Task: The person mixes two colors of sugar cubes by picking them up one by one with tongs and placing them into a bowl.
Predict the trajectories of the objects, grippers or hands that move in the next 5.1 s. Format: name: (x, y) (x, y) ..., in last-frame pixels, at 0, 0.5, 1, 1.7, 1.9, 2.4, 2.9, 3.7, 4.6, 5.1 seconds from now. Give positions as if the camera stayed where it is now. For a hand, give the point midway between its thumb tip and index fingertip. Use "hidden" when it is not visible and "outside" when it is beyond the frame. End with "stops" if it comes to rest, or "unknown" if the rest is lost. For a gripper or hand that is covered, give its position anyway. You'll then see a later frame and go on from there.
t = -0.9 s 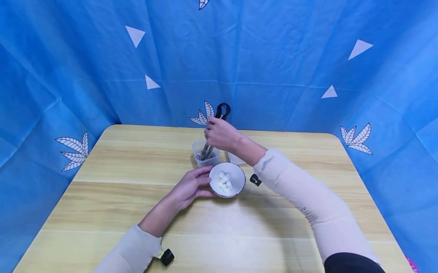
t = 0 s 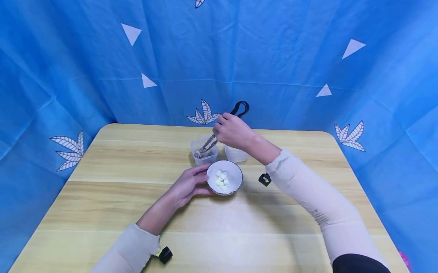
metal tongs with black handle: (223, 130) (241, 129) (257, 142) (258, 146) (255, 139) (237, 129) (225, 130) (222, 136) (226, 138) (237, 137)
brown sugar cube: (202, 152) (208, 147) (219, 159) (222, 169) stops
right hand: (215, 129) (229, 127) (245, 143) (247, 144) (243, 139) (225, 129) (216, 129) (215, 138) (217, 145) (226, 144)

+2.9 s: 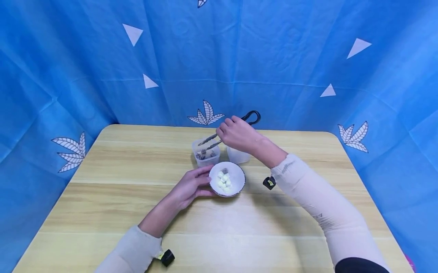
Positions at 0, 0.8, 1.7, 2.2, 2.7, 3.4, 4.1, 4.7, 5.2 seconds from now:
metal tongs with black handle: (228, 131) (224, 138) (228, 139) (239, 138) (252, 147) (264, 162) (263, 159) (248, 140) (234, 137)
brown sugar cube: hidden hidden (204, 153) (208, 148) (215, 153) (225, 168) (223, 173) stops
right hand: (219, 131) (217, 139) (219, 146) (229, 145) (240, 152) (250, 165) (248, 160) (236, 144) (222, 144)

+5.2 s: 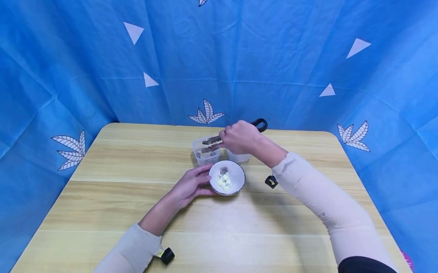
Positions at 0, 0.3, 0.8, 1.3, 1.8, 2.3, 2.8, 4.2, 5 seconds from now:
metal tongs with black handle: (234, 136) (230, 137) (223, 137) (224, 139) (230, 138) (241, 140) (255, 147) (253, 142) (231, 133)
brown sugar cube: hidden hidden hidden (204, 154) (204, 150) (208, 145) (217, 150) (233, 179) (233, 179)
right hand: (222, 143) (220, 146) (215, 150) (215, 150) (220, 146) (228, 146) (241, 151) (239, 146) (220, 141)

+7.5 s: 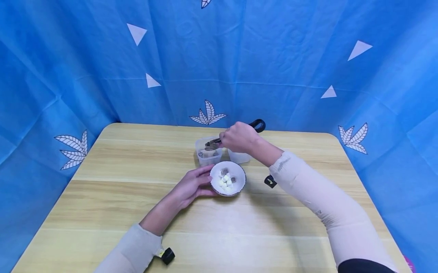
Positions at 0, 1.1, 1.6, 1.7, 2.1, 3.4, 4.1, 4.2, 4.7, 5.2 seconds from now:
metal tongs with black handle: (234, 136) (266, 152) (271, 161) (271, 161) (266, 151) (225, 129) (218, 130) (218, 130) (220, 133) (231, 134)
brown sugar cube: (207, 146) (227, 155) (233, 176) stops
right hand: (222, 144) (252, 157) (256, 166) (256, 165) (251, 153) (214, 133) (209, 136) (209, 137) (211, 138) (222, 135)

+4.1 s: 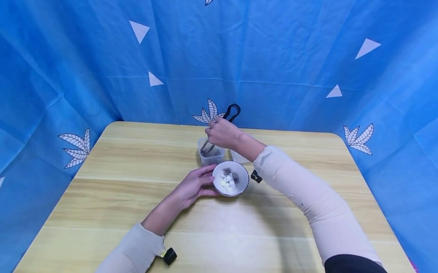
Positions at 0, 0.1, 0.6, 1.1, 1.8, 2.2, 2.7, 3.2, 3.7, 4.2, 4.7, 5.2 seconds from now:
metal tongs with black handle: (220, 130) (221, 130) (223, 133) (234, 134) (256, 139) (270, 151) (275, 157) (273, 146) (253, 128) (240, 125) (227, 128) (217, 131)
brown sugar cube: hidden hidden (204, 152) (207, 148) (218, 149) (228, 160) (233, 173) stops
right hand: (211, 136) (211, 136) (214, 138) (225, 135) (243, 144) (255, 155) (261, 162) (255, 149) (238, 127) (225, 124) (215, 131) (208, 136)

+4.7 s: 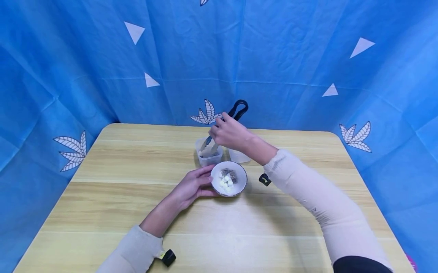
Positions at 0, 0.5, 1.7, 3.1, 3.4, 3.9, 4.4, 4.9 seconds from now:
metal tongs with black handle: (224, 127) (214, 131) (222, 133) (257, 141) (263, 149) (266, 151) (262, 145) (249, 131)
brown sugar cube: (201, 156) (201, 156) (205, 156) (221, 159) (227, 167) (229, 173) stops
right hand: (212, 131) (205, 136) (212, 138) (241, 142) (248, 150) (250, 151) (247, 143) (234, 131)

